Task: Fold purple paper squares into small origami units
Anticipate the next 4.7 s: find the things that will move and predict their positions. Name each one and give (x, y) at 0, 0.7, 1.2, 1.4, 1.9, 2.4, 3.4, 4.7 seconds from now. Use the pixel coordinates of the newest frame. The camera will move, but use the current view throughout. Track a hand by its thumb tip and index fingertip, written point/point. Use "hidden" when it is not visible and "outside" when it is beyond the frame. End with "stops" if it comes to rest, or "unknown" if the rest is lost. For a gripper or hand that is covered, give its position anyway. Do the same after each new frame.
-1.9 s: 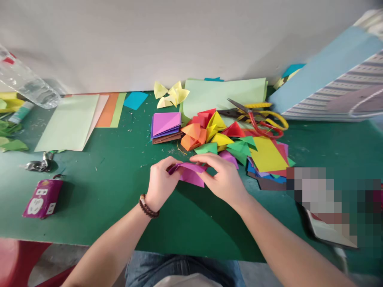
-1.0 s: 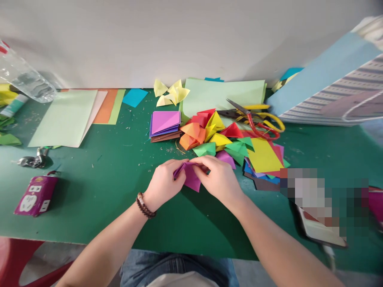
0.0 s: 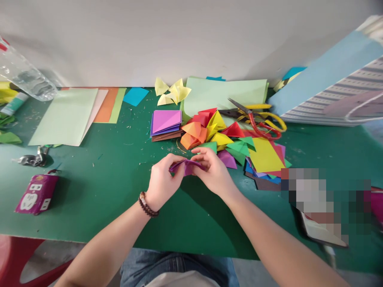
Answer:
purple folded origami unit: (187, 167) (189, 170) (187, 175) (185, 177) (188, 170) (188, 174) (184, 177) (183, 175)
left hand: (182, 164)/(186, 162) (187, 168)/(185, 157) (184, 163)/(186, 166) (183, 164)/(185, 167) (186, 165)/(187, 166) (186, 163)/(187, 166) (183, 171)/(186, 171) (183, 167)/(188, 170)
right hand: (190, 166)/(193, 153) (191, 165)/(195, 168) (189, 170)/(193, 169) (187, 171)/(191, 170) (192, 163)/(196, 163) (195, 166)/(191, 169) (190, 169)/(189, 172) (193, 169)/(192, 176)

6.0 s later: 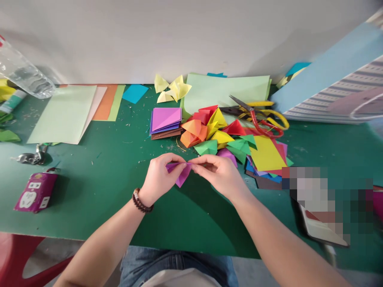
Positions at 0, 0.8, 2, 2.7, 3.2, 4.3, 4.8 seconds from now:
purple folded origami unit: (181, 172) (186, 168) (182, 154) (187, 163) (182, 164) (186, 157) (239, 128)
left hand: (183, 164)/(185, 166) (182, 169)/(187, 161) (180, 155)/(181, 160) (186, 163)/(189, 164) (188, 164)/(188, 164) (187, 162)/(184, 166) (174, 151)/(177, 150)
right hand: (189, 166)/(187, 164) (197, 162)/(197, 161) (189, 170)/(185, 159) (183, 173)/(182, 158) (186, 169)/(179, 158) (192, 164)/(185, 153) (235, 138)/(244, 123)

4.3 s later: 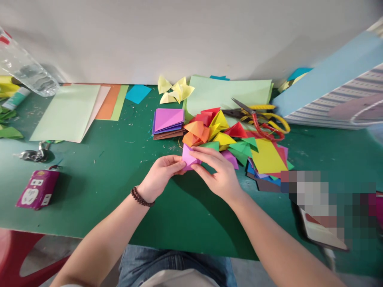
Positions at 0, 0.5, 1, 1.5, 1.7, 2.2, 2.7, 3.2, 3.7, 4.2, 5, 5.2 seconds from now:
purple folded origami unit: (189, 158) (242, 130) (230, 160) (226, 155) stops
purple paper square: (169, 119) (169, 119) (169, 119) (169, 119) (169, 119) (169, 119) (168, 112) (176, 168) (187, 183) (192, 191) stops
left hand: (190, 162)/(187, 166) (177, 151)/(180, 150) (171, 146)/(170, 148) (165, 144)/(165, 146) (158, 141)/(158, 141) (163, 124)/(168, 120) (162, 120)/(160, 122) (162, 177)/(175, 179) (167, 184)/(181, 190) (187, 218)/(175, 210) (186, 196)/(178, 197) (187, 196)/(180, 196)
right hand: (195, 164)/(189, 154) (239, 140)/(248, 125) (232, 160)/(231, 153) (225, 152)/(230, 146) (229, 144)/(240, 153) (190, 180)/(202, 192) (186, 178)/(199, 188) (203, 173)/(209, 158) (207, 199)/(195, 198) (197, 186)/(209, 193) (188, 178)/(201, 184) (188, 177)/(201, 184)

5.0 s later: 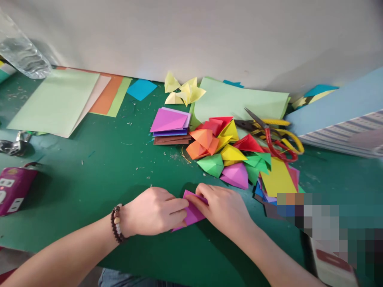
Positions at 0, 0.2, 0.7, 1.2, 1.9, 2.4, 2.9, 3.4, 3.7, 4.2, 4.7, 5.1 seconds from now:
purple paper square: (191, 210) (191, 210) (190, 211) (190, 213) (185, 215) (183, 214) (189, 212) (193, 214) (198, 208) (200, 205) stops
left hand: (187, 219)/(176, 217) (187, 219)/(178, 216) (188, 217)/(178, 208) (189, 222)/(183, 202) (178, 211)/(190, 201) (176, 213)/(187, 206) (177, 216)/(188, 203) (182, 230)/(191, 209) (193, 230)/(191, 206) (194, 227)/(192, 203) (194, 227)/(190, 203) (193, 228)/(189, 205)
right hand: (189, 194)/(203, 202) (189, 193)/(203, 202) (190, 192)/(201, 201) (190, 193)/(201, 200) (185, 216)/(187, 219) (174, 224)/(185, 228) (173, 231)/(182, 236) (202, 237)/(196, 232) (210, 233)/(202, 225) (214, 213)/(211, 213) (221, 198)/(220, 198) (229, 192)/(226, 190)

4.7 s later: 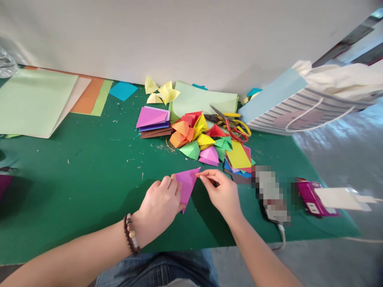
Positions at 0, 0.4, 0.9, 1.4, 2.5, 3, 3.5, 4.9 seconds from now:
left hand: (184, 203)/(178, 185) (183, 205)/(177, 187) (183, 206)/(178, 190) (184, 205)/(179, 188) (178, 195)/(178, 191) stops
right hand: (202, 175)/(201, 176) (206, 170)/(204, 169) (198, 175)/(198, 179) (192, 191)/(191, 196) (192, 200)/(190, 203) (191, 197)/(190, 201) (195, 178)/(196, 183) (191, 200)/(188, 203)

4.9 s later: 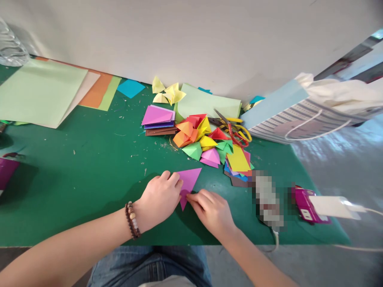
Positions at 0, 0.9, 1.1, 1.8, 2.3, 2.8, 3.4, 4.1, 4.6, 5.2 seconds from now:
purple paper square: (187, 182) (181, 189) (180, 192) (188, 175) (176, 157) (172, 161) (178, 164) (172, 176) (173, 177) (172, 181)
left hand: (178, 193)/(179, 187) (169, 174)/(179, 169) (167, 170)/(177, 166) (187, 175)/(183, 167) (178, 162)/(173, 161) (166, 157)/(171, 160) (172, 157)/(171, 157) (166, 183)/(158, 184) (175, 196)/(171, 185) (169, 194)/(163, 187)
right hand: (191, 197)/(188, 200) (196, 188)/(182, 186) (194, 188)/(179, 184) (187, 164)/(183, 163) (192, 157)/(185, 151) (189, 162)/(183, 151) (187, 164)/(186, 164) (177, 166)/(171, 156) (170, 160)/(169, 160) (165, 167)/(168, 166)

